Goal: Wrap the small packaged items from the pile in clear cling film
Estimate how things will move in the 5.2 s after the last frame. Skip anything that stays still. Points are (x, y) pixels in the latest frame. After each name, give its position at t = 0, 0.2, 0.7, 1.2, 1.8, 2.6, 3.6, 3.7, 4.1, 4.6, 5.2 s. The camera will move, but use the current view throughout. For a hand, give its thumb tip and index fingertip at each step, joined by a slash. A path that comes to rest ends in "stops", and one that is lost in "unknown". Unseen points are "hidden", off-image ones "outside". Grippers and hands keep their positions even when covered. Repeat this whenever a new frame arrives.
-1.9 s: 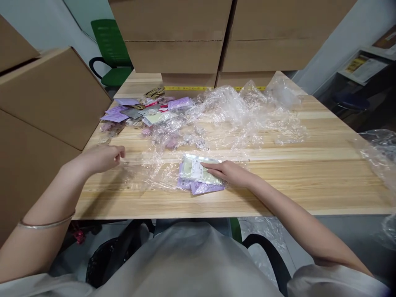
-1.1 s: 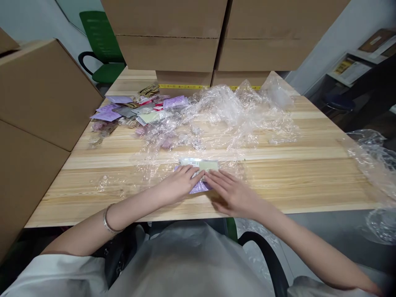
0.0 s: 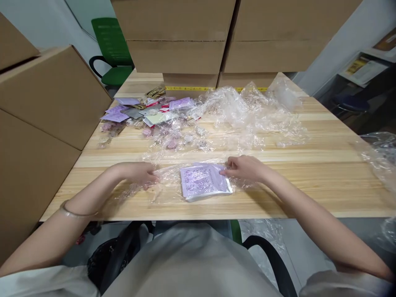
stack of purple and green sachets: (205, 181) (202, 181) (204, 184) (205, 179) (206, 176) (209, 178) (193, 178) (193, 178) (195, 174) (196, 173) (199, 171)
clear cling film sheet: (175, 176) (177, 170) (180, 170) (181, 177) (184, 173) (182, 178) (172, 180) (173, 179) (190, 173) (193, 172) (198, 170)
left hand: (161, 183)/(150, 188) (177, 184)/(176, 167) (181, 194)/(200, 177) (179, 175)/(174, 183) (189, 189)/(198, 174) (202, 190)/(213, 179) (149, 185)/(162, 170) (147, 182)/(160, 169) (199, 183)/(208, 174) (203, 179)/(208, 178) (188, 187)/(210, 172)
right hand: (221, 172)/(229, 167) (226, 188)/(216, 165) (228, 195)/(209, 179) (233, 175)/(235, 182) (234, 188)/(219, 178) (241, 184)/(245, 171) (204, 193)/(198, 173) (203, 191)/(197, 174) (203, 190)/(200, 176) (211, 190)/(202, 183) (219, 194)/(207, 168)

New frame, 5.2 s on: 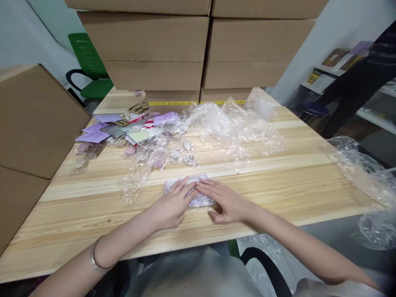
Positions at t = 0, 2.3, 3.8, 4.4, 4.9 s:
stack of purple and green sachets: (189, 191) (253, 103) (253, 103) hidden hidden
clear cling film sheet: (187, 190) (253, 103) (253, 103) hidden hidden
large clear cling film sheet: (262, 106) hidden (204, 180) (185, 185) (198, 174)
left hand: (178, 210)/(200, 191) (211, 188)/(216, 191) (173, 169)/(178, 163) (155, 179)/(155, 158) (176, 174)/(174, 174)

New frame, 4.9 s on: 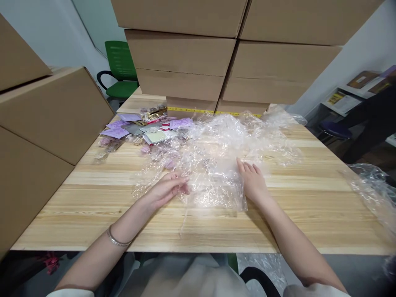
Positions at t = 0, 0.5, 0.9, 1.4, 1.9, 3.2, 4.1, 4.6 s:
large clear cling film sheet: (207, 180) (204, 205) (195, 213) (182, 216) (184, 216) (184, 216) (184, 216) (192, 215)
small dark packaged items: (110, 145) (110, 145) (110, 145) (110, 145) (117, 147) (134, 147) (165, 174) (195, 199)
left hand: (189, 177)/(186, 177) (162, 195)/(165, 188) (170, 212)/(157, 191) (105, 188)/(95, 178) (131, 153)/(123, 149) (141, 145)/(136, 141) (185, 187)/(184, 185) (191, 208)/(203, 193)
right hand: (245, 175)/(238, 159) (255, 174)/(255, 160) (215, 197)/(208, 176) (182, 221)/(177, 196) (183, 219)/(177, 196) (182, 213)/(182, 190) (189, 209)/(193, 185) (237, 252)/(221, 225)

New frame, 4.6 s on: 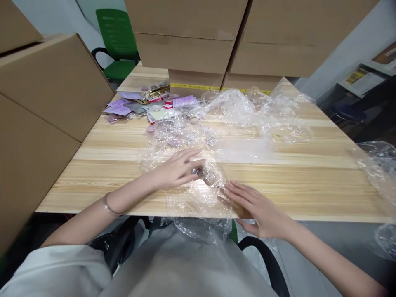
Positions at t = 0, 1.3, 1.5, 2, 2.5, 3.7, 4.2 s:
large clear cling film sheet: (195, 191) (187, 167) (188, 165) (190, 178) (192, 177) stops
small dark packaged items: (199, 171) (202, 172) (196, 173) (195, 196) (199, 190) (198, 172) (191, 173)
left hand: (195, 179)/(207, 165) (187, 190)/(196, 176) (185, 183)/(196, 165) (176, 195)/(186, 192) (172, 189)/(180, 178) (165, 171)/(168, 170) (173, 184)/(175, 172)
right hand: (238, 217)/(224, 193) (208, 180)/(207, 159) (206, 190)/(199, 166) (215, 197)/(205, 194) (215, 190)/(215, 177) (219, 169)/(218, 167) (199, 185)/(197, 165)

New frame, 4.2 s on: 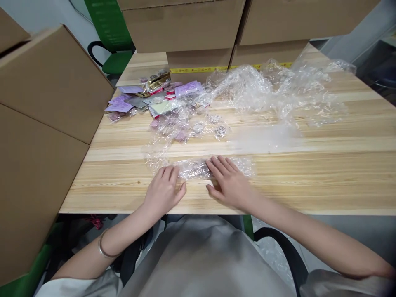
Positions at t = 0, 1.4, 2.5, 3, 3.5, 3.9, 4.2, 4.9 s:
large clear cling film sheet: (203, 169) (219, 169) (357, 97) (342, 73) (332, 56) (325, 44) stops
small dark packaged items: (201, 169) (218, 166) (356, 101) hidden hidden hidden hidden hidden
crumpled clear cling film: (303, 95) (303, 95) (303, 95) (303, 95) (303, 95) (293, 91) (286, 34) (266, 60)
left hand: (182, 181)/(183, 168) (212, 165)/(211, 158) (207, 144)/(209, 146) unknown
right hand: (210, 181)/(207, 160) (220, 167)/(208, 156) (335, 98)/(343, 97) unknown

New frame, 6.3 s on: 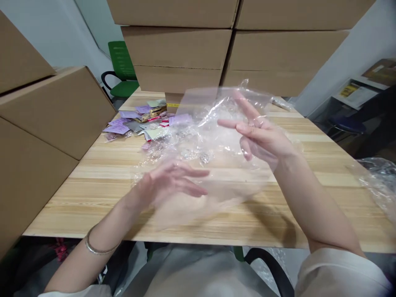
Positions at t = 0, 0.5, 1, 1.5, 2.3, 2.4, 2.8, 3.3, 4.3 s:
smooth translucent film sheet: (210, 157) (210, 157) (195, 185) (205, 207) stops
small round pink and brown packaged items: hidden hidden hidden (150, 152) (156, 153) (153, 153) (137, 154) (209, 194) (207, 202)
left hand: (160, 175)/(192, 174) (180, 188)/(178, 188) (173, 169)/(172, 172) (151, 157)/(155, 146) (165, 156)/(162, 145) (162, 153)/(158, 141) (141, 151)/(134, 146) (215, 196)/(213, 186) (191, 204)/(201, 187)
right hand: (235, 129)/(230, 97) (227, 110)/(228, 96) (197, 189)/(193, 170) unknown

